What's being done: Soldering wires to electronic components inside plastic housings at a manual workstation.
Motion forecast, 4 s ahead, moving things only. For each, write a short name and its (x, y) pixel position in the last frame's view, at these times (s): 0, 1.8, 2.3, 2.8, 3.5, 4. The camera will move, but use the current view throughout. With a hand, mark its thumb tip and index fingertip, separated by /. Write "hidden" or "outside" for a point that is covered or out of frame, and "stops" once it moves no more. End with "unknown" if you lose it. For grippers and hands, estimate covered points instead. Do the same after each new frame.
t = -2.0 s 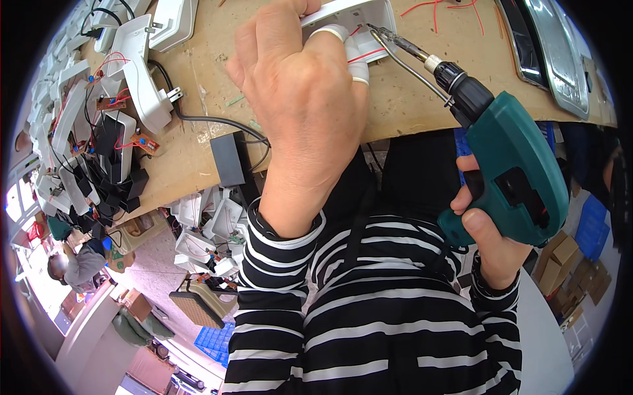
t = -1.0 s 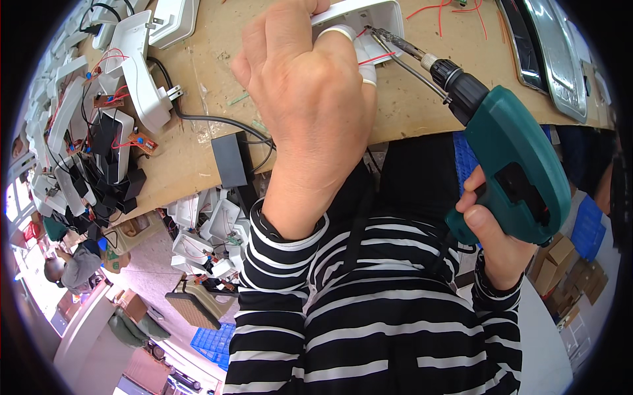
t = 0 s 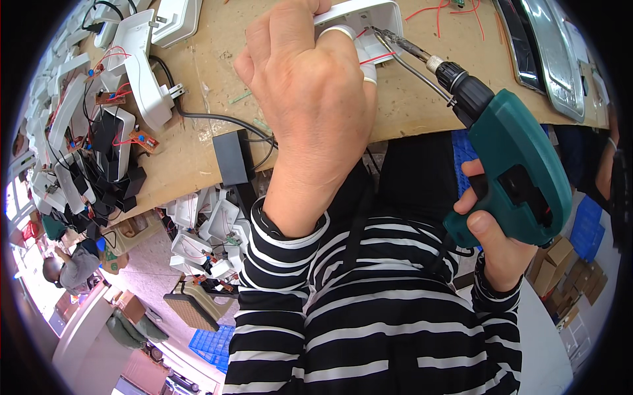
green soldering gun: (506, 148) (580, 261) (563, 147) (558, 154) (530, 164) (514, 150)
white plastic housing with red wires: (359, 32) (359, 30) (349, 36) (345, 31) (350, 32) (358, 29)
left hand: (385, 30)/(373, 19) (345, 50)/(339, 32) (362, 70)/(361, 47) (333, 74)/(350, 56) (341, 40)/(339, 29) (352, 34)/(354, 20)
right hand: (471, 216)/(490, 147) (601, 259)/(598, 179) (554, 212)/(537, 142) (541, 220)/(531, 146) (507, 227)/(512, 151) (484, 216)/(495, 140)

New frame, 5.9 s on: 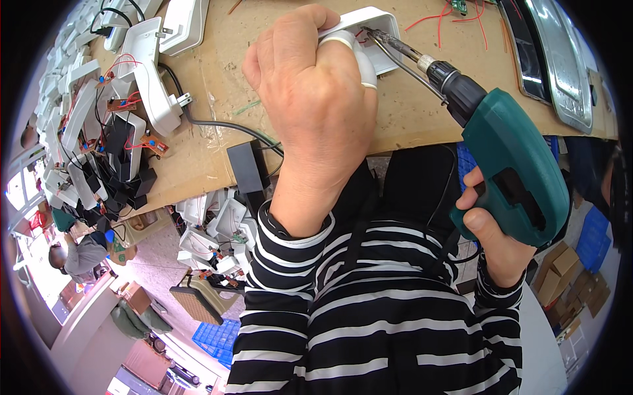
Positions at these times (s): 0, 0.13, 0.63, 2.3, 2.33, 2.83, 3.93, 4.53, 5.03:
green soldering gun: (500, 148) (500, 149) (521, 174) (582, 211) (583, 218) (593, 207) (583, 177) (578, 165) (581, 170)
white plastic housing with red wires: (356, 43) (354, 44) (355, 43) (152, 217) (156, 207) (191, 212) hidden hidden hidden
left hand: (352, 48)/(353, 40) (352, 49)/(351, 39) (350, 48)/(351, 35) (150, 224)/(147, 211) (153, 215)/(151, 203) (175, 223)/(173, 211) (355, 10)/outside outside unknown
right hand: (465, 217)/(486, 155) (467, 212)/(480, 168) (481, 237)/(498, 164) (566, 245)/(561, 178) (565, 251)/(560, 182) (572, 251)/(573, 179) (571, 225)/(563, 160) (570, 212)/(559, 153) unknown

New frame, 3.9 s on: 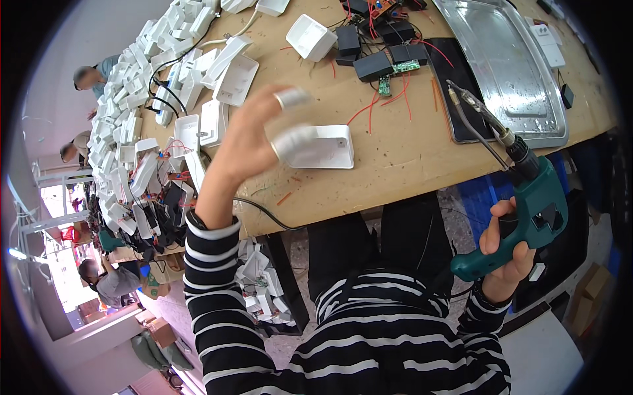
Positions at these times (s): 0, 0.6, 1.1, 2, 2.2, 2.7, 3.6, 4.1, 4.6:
green soldering gun: (536, 197) (535, 186) (538, 191) (542, 198) (536, 194) (532, 191) (522, 188) (526, 190) (520, 193)
white plastic housing with plug prongs: (311, 38) (275, 60) (270, 64) (260, 72) stops
black battery with wired circuit board: hidden hidden hidden (242, 135) (253, 130) (259, 111) (207, 122) (213, 131) (231, 172)
black battery with wired circuit board: hidden hidden hidden (240, 81) (233, 98) (233, 98) (228, 148) (222, 146) (229, 138)
left hand: (306, 125)/(304, 93) (274, 72)/(286, 54) outside (222, 82)/(217, 60) (218, 114)/(220, 100) (261, 119)/(258, 103) (149, 106)/(159, 85) (140, 137)/(146, 103) (263, 207)/(267, 187)
right hand: (525, 250)/(513, 188) (528, 237)/(513, 183) unknown

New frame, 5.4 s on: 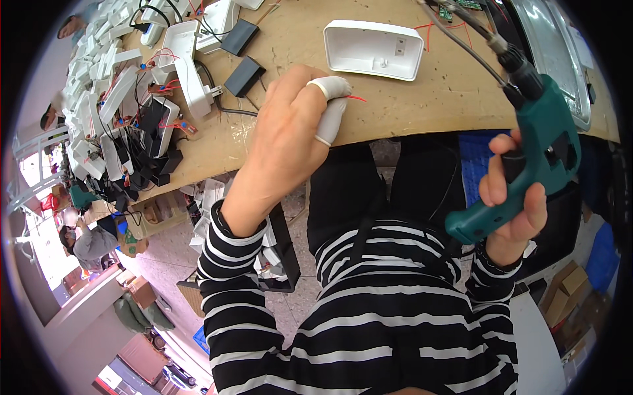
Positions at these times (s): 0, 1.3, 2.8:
green soldering gun: (542, 128) (481, 86) (557, 192)
open white plastic housing: (373, 50) (373, 50) (385, 42)
black battery with wired circuit board: (244, 77) (277, 86) (278, 80)
left hand: (338, 107)/(342, 91) (381, 116)/(377, 101) (389, 83)/(390, 69)
right hand: (544, 191)/(511, 121) (423, 126)/(447, 80) (513, 229)/(532, 175)

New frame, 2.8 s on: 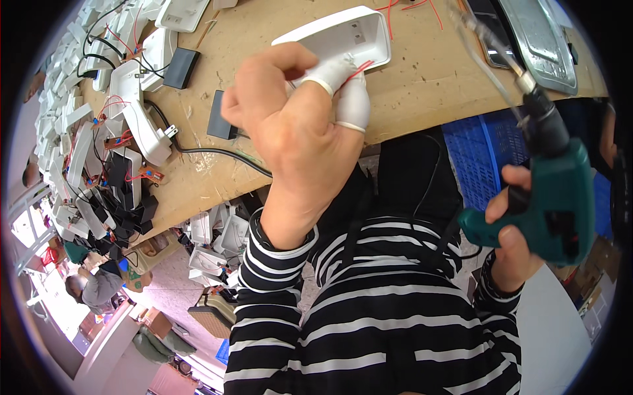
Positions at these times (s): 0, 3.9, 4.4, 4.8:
green soldering gun: (556, 183) (483, 152) (498, 169) (521, 192)
right hand: (510, 230)/(526, 162) (443, 204)/(462, 162) (453, 223)/(478, 158) (468, 242)/(499, 174)

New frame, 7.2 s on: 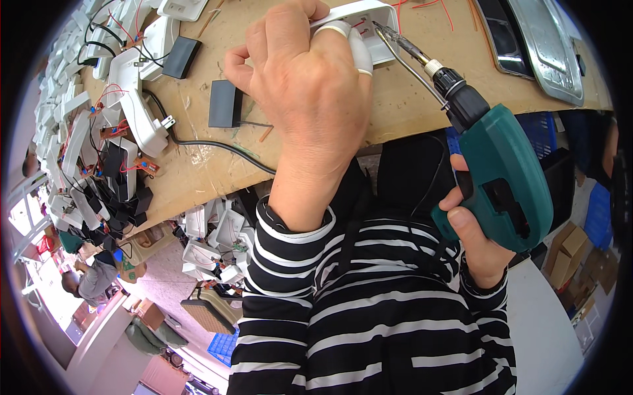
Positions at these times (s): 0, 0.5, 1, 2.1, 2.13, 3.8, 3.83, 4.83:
green soldering gun: (497, 161) (495, 157) (494, 148) (490, 146) (491, 146) (494, 151) (494, 152) (497, 156)
left hand: (353, 38)/(344, 35) (368, 26)/(356, 20) (356, 36)/(346, 27) (373, 21)/(363, 13) (372, 21)/(362, 13) (354, 38)/(349, 34) (357, 33)/(351, 29) (355, 38)/(349, 31)
right hand: (450, 218)/(475, 154) (451, 210)/(476, 144) (450, 201)/(473, 137) (450, 194)/(462, 160) (450, 194)/(463, 161) (446, 196)/(466, 170) (447, 197)/(467, 170) (453, 204)/(472, 165)

